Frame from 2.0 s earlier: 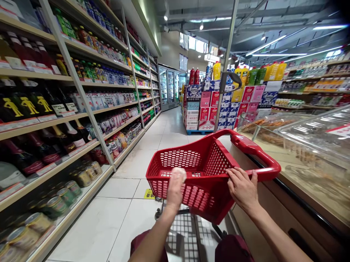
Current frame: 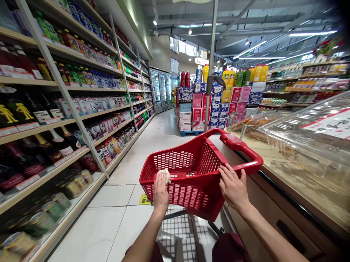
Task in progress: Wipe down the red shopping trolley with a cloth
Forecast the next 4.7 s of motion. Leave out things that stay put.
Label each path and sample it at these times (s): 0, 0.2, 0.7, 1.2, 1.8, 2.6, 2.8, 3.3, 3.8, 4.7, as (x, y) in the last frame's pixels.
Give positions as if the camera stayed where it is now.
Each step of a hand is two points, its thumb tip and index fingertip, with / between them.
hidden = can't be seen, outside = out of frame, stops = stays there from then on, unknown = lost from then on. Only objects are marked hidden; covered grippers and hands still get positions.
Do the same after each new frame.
small white cloth: (164, 176) (194, 174) (198, 174) (194, 169) (236, 161) (224, 161) (229, 174) (222, 189) (219, 184) (181, 179)
left hand: (166, 186)/(172, 172) (184, 187)/(192, 172) (189, 186)/(197, 173) (192, 186)/(192, 170) (181, 189)/(182, 175) (179, 189)/(180, 174) (180, 190)/(181, 175) (180, 191)/(181, 175) (179, 193)/(181, 175) (153, 194)/(158, 177)
right hand: (222, 179)/(217, 169) (223, 180)/(217, 169) (223, 180)/(217, 169) (195, 179)/(190, 170) (232, 165)/(228, 157) (228, 171)/(222, 164) (235, 183)/(230, 175) (229, 188)/(224, 180) (222, 189)/(215, 182) (187, 192)/(180, 187)

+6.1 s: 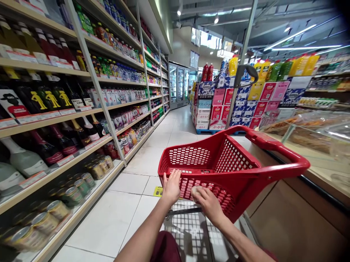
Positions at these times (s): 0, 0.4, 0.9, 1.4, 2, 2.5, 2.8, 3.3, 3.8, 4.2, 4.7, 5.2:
red shopping trolley: (216, 172) (213, 169) (211, 167) (212, 165) (212, 165) (212, 165) (212, 165) (214, 165) (215, 166) (214, 164) (220, 167) (226, 170)
small white cloth: (196, 192) (212, 170) (242, 162) (255, 158) (279, 151) (251, 157) (270, 149) (252, 155) (213, 169) (207, 179) (224, 194) (218, 188)
left hand: (177, 184)/(182, 171) (187, 184)/(191, 170) (202, 185)/(207, 169) (203, 183)/(207, 167) (204, 186)/(208, 168) (206, 188)/(210, 168) (204, 188)/(205, 168) (189, 181)/(191, 170) (198, 183)/(197, 185) (207, 196)/(205, 194) (209, 201)/(211, 192) (210, 202)/(216, 189)
right hand: (197, 194)/(192, 189) (219, 175)/(212, 169) (242, 170)/(235, 165) (265, 162)/(255, 158) (273, 158)/(265, 155) (262, 164)/(254, 157) (266, 161)/(259, 152) (260, 163)/(252, 155) (226, 175)/(216, 167) (223, 182)/(212, 173) (236, 203)/(225, 192) (231, 203)/(222, 190)

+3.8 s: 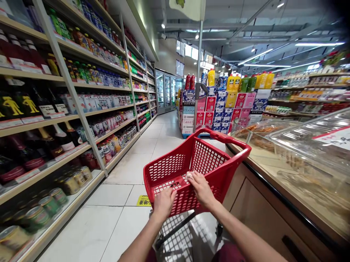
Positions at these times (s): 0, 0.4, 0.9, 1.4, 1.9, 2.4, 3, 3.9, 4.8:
red shopping trolley: (190, 173) (190, 171) (194, 173) (200, 176) (197, 175) (194, 175) (195, 174) (190, 177) (191, 178)
small white cloth: (189, 176) (184, 186) (197, 199) (193, 194) (209, 194) (198, 220) (211, 204) (211, 219) (188, 202)
left hand: (174, 191)/(174, 193) (182, 203)/(182, 201) (184, 208)/(186, 198) (185, 209)/(192, 195) (185, 210)/(191, 197) (182, 210)/(189, 198) (181, 204)/(186, 197) (171, 207)/(177, 200) (177, 215)/(181, 197)
right hand: (200, 181)/(191, 174) (197, 188)/(188, 180) (206, 207)/(198, 197) (203, 207)/(196, 195) (210, 208)/(204, 198) (201, 223)/(192, 216) (217, 220)/(209, 215) (218, 222)/(212, 216) (200, 211)/(192, 201)

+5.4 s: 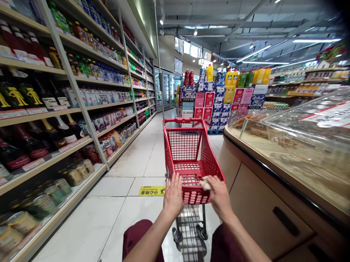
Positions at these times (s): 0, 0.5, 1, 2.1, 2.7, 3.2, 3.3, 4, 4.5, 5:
small white cloth: (206, 184) (209, 182) (189, 186) (207, 184) (201, 185) (216, 183) (197, 188) (213, 187) (209, 190) (204, 189)
left hand: (178, 195)/(181, 177) (179, 195)/(182, 177) (179, 195)/(183, 177) (180, 197)/(183, 178) (179, 196)/(184, 178) (181, 196)/(184, 179) (181, 197)/(184, 179) (207, 187)/(209, 180) (200, 186)/(204, 182) (203, 190)/(202, 185)
right hand: (207, 189)/(200, 178) (211, 187)/(205, 177) (202, 189)/(194, 179) (212, 188)/(205, 177) (208, 189)/(200, 179) (217, 190)/(210, 178) (208, 192)/(200, 181) (217, 184)/(219, 172) (216, 189)/(216, 175) (216, 190)/(216, 176)

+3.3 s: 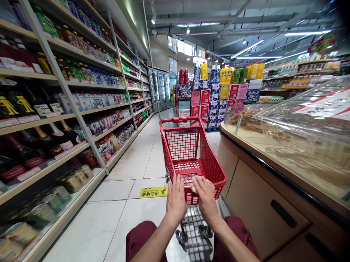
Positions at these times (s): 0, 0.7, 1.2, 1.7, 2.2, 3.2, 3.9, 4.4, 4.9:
red shopping trolley: (189, 161) (188, 160) (189, 160) (189, 161) (188, 161) (187, 163) (180, 170) stops
small white cloth: (195, 186) (210, 184) (206, 188) (202, 187) (202, 187) (214, 193) (155, 165) (150, 164) (165, 171)
left hand: (179, 197)/(182, 179) (205, 185)/(207, 179) (198, 184)/(201, 180) (201, 188)/(200, 183) (198, 187)/(201, 182) (209, 191)/(213, 186) (161, 165)/(165, 162) (149, 165)/(155, 160) (156, 169)/(162, 163)
right hand: (206, 190)/(198, 179) (215, 182)/(216, 169) (213, 186)/(213, 173) (214, 187)/(213, 174) (213, 188)/(213, 175) (226, 178)/(221, 174) (210, 187)/(208, 181) (200, 183)/(200, 174) (202, 186)/(200, 176)

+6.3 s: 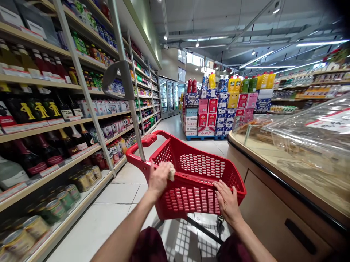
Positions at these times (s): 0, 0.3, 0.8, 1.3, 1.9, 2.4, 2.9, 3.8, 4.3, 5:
small white cloth: (171, 172) (189, 180) (187, 185) (201, 177) (213, 178) (211, 177) (234, 179) (234, 180) (214, 178) (225, 178)
left hand: (169, 173)/(175, 167) (184, 177)/(188, 173) (171, 173)/(172, 171) (173, 175)/(176, 171) (173, 177)/(175, 172) (177, 177)/(179, 172) (177, 177)/(179, 172) (179, 179)/(181, 171) stops
right hand: (218, 194)/(212, 184) (212, 189)/(209, 179) (192, 179)/(187, 173) (204, 182)/(198, 174) (217, 183)/(213, 178) (217, 182)/(214, 176) (227, 181)/(224, 175) (233, 185)/(228, 175) (224, 185)/(217, 175) (221, 183)/(216, 173)

